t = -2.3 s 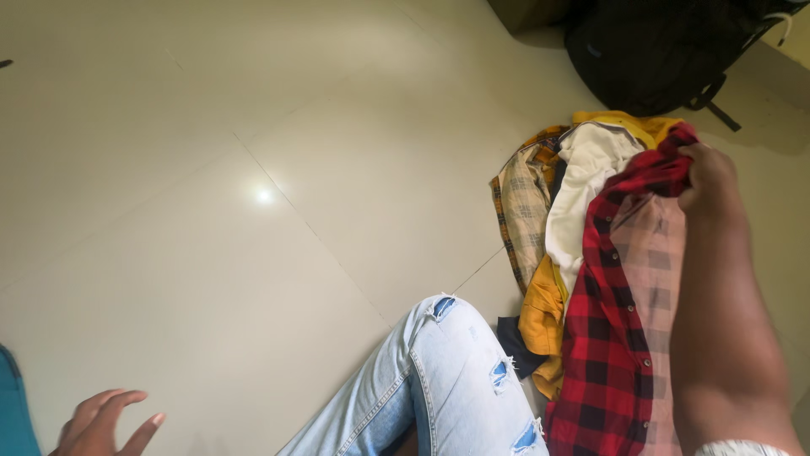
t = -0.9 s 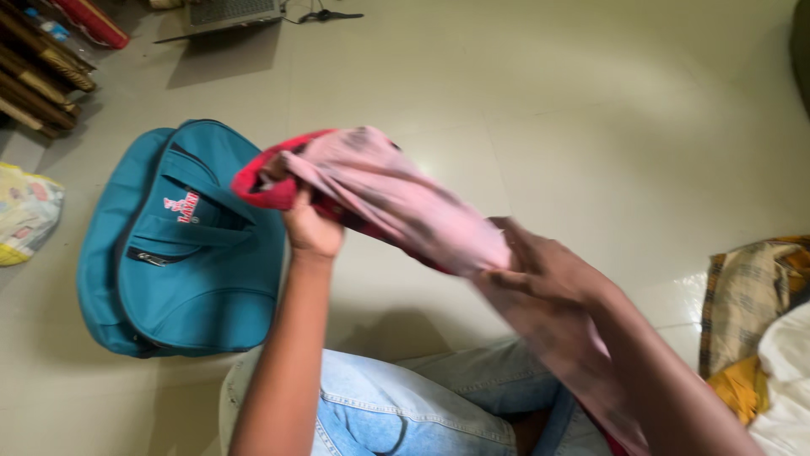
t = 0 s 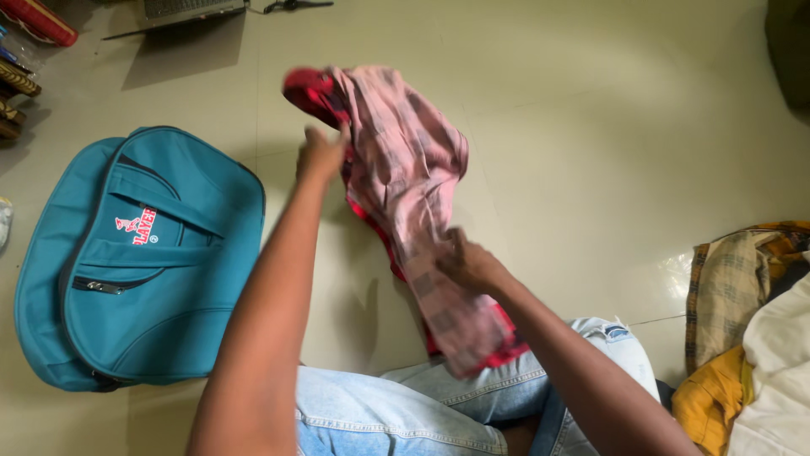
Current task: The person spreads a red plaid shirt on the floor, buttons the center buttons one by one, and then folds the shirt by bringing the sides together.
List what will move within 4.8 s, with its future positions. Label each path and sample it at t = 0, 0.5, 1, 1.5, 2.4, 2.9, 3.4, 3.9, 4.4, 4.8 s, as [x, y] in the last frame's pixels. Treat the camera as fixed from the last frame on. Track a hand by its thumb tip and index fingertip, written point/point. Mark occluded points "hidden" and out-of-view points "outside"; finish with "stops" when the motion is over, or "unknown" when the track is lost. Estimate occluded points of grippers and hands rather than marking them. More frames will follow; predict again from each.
red plaid shirt: [411, 203] [424, 214] [422, 213] [419, 226] [421, 212] [428, 219] [435, 229] [440, 239] [414, 225] [440, 219]
left hand: [347, 128]/[319, 137] [399, 275]/[375, 255] [393, 269]/[383, 264] [315, 257]/[312, 251] [419, 262]/[412, 268] [405, 262]/[368, 245] [367, 259]/[357, 255] [424, 273]/[393, 237] [363, 237]/[358, 222] [426, 236]/[450, 240]
right hand: [443, 254]/[454, 232] [469, 276]/[470, 273] [473, 253]/[485, 241] [525, 249]/[526, 244] [445, 268]/[429, 248] [480, 259]/[484, 262] [582, 209]/[569, 207] [500, 280]/[491, 273] [575, 191]/[575, 194] [486, 222]/[501, 235]

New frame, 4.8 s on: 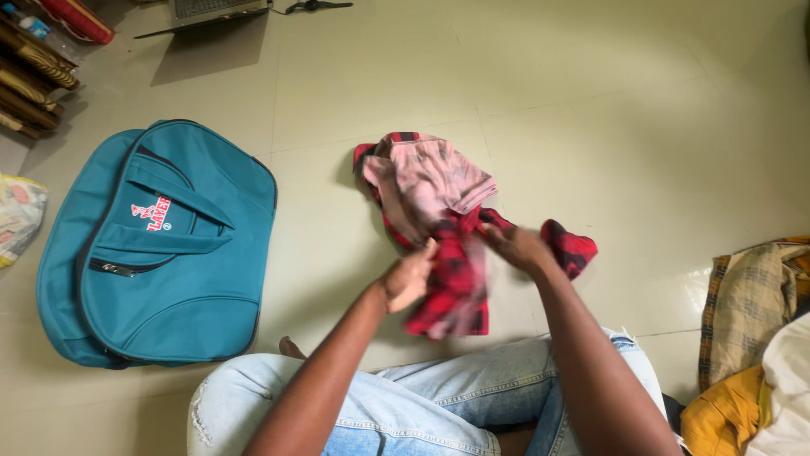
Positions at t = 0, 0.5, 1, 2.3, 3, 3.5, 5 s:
red plaid shirt: [443, 231] [457, 224] [446, 236] [470, 209] [422, 260] [409, 252] [404, 253]
left hand: [428, 247]/[452, 252] [425, 251]/[426, 254] [400, 194]/[387, 171] [408, 234]/[412, 236] [404, 244]/[405, 244] [368, 207]/[387, 207] [417, 258]/[421, 244]
right hand: [490, 235]/[506, 249] [507, 222]/[498, 224] [468, 274]/[457, 254] [550, 204]/[536, 207] [506, 243]/[511, 227] [551, 199]/[562, 196] [412, 278]/[399, 228]

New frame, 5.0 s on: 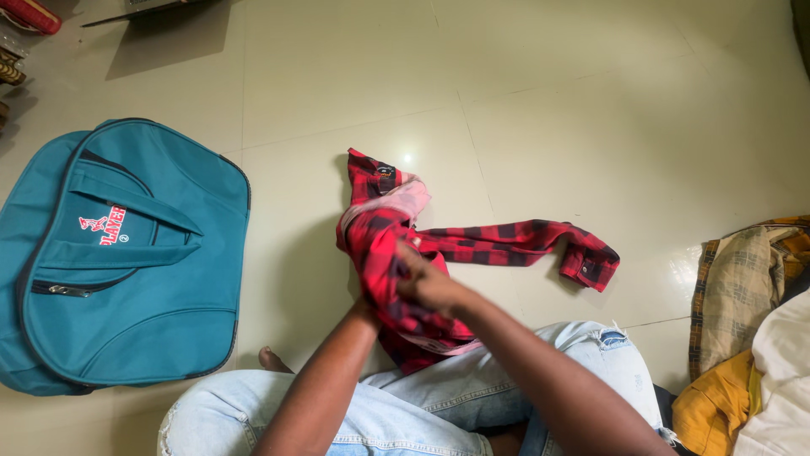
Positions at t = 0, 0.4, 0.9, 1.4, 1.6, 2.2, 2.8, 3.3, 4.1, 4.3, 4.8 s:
red plaid shirt: [390, 260] [446, 233] [440, 245] [440, 251] [441, 252] [382, 257] [428, 260] [444, 262] [440, 267] [455, 261] [446, 274]
left hand: [404, 262]/[408, 247] [293, 189]/[292, 173] [374, 258]/[352, 253] [405, 297]/[394, 301] [370, 264]/[361, 245] [291, 236]/[287, 232] [404, 316]/[395, 305] [358, 272]/[339, 263] [411, 274]/[414, 240] [445, 298]/[447, 294] [404, 188]/[393, 189]
right hand: [397, 290]/[382, 237] [567, 190]/[546, 163] [522, 232]/[525, 225] [497, 293]/[501, 291] [537, 224]/[551, 211] [591, 195]/[601, 176] [504, 264]/[500, 246] [428, 356]/[394, 338] [469, 245]/[460, 239] [489, 217]/[504, 212] [491, 231]/[496, 227]

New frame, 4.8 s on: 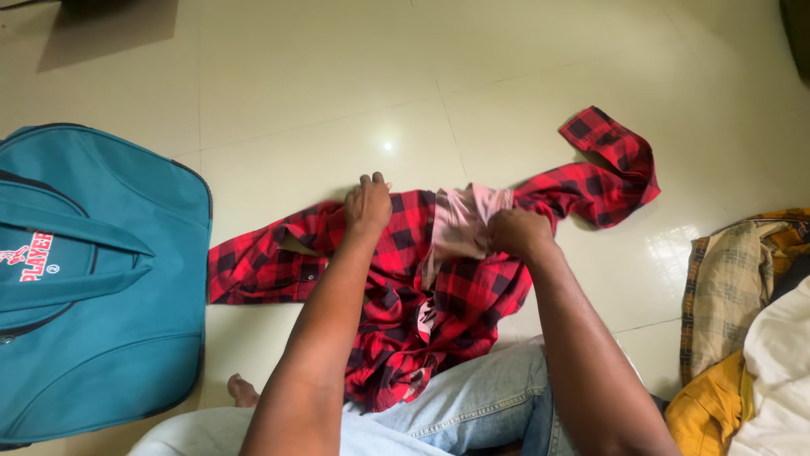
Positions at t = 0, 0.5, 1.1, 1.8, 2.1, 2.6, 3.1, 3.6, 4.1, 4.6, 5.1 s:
red plaid shirt: [437, 279] [449, 286] [439, 266] [441, 272] [438, 272] [437, 239] [438, 234] [444, 219] [432, 244] [437, 231] [438, 216]
left hand: [389, 185]/[376, 185] [434, 274]/[441, 272] [393, 209]/[401, 213] [421, 196]/[408, 189] [397, 217]/[406, 203] [384, 134]/[371, 93] [425, 288]/[414, 245] [423, 255]/[400, 212] [365, 365]/[372, 339] [425, 312]/[406, 272] [420, 296]/[406, 251]
right hand: [485, 232]/[490, 227] [486, 254]/[495, 242] [488, 241]/[499, 238] [497, 250]/[499, 242] [495, 241]/[498, 240] [491, 196]/[490, 186] [475, 264]/[478, 278] [499, 234]/[496, 211] [528, 274]/[527, 273] [460, 269]/[482, 225] [459, 263]/[485, 204]

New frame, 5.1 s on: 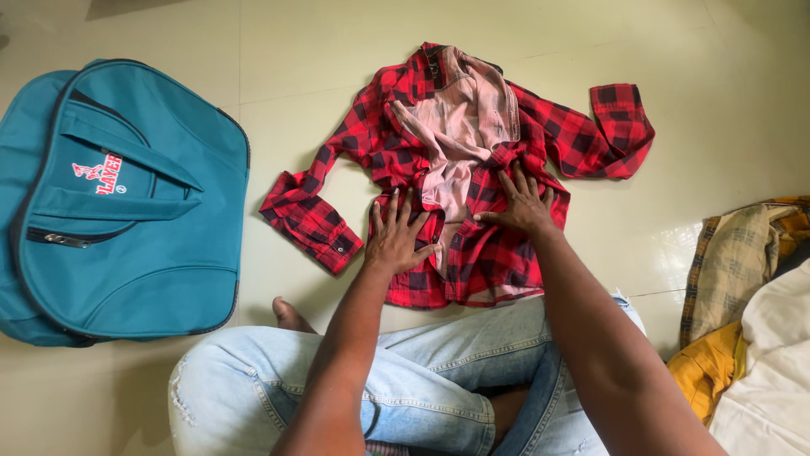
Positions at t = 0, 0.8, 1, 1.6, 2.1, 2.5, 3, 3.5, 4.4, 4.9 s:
red plaid shirt: [458, 177] [463, 197] [461, 191] [464, 182] [472, 181] [457, 164] [467, 176] [467, 181] [462, 183] [461, 181]
left hand: [439, 249]/[427, 209] [419, 309]/[409, 280] [418, 328]/[423, 295] [387, 220]/[374, 201] [426, 170]/[415, 143] [431, 145]/[409, 115] [423, 231]/[422, 228] [442, 248]/[444, 246] stops
right hand: [475, 223]/[501, 171] [506, 308]/[508, 303] [507, 306]/[512, 308] [531, 197]/[540, 173] [497, 205]/[501, 171] [476, 194]/[481, 160] [461, 232]/[464, 226] [462, 259]/[470, 254] [463, 258]/[466, 255] [466, 252]/[460, 247]

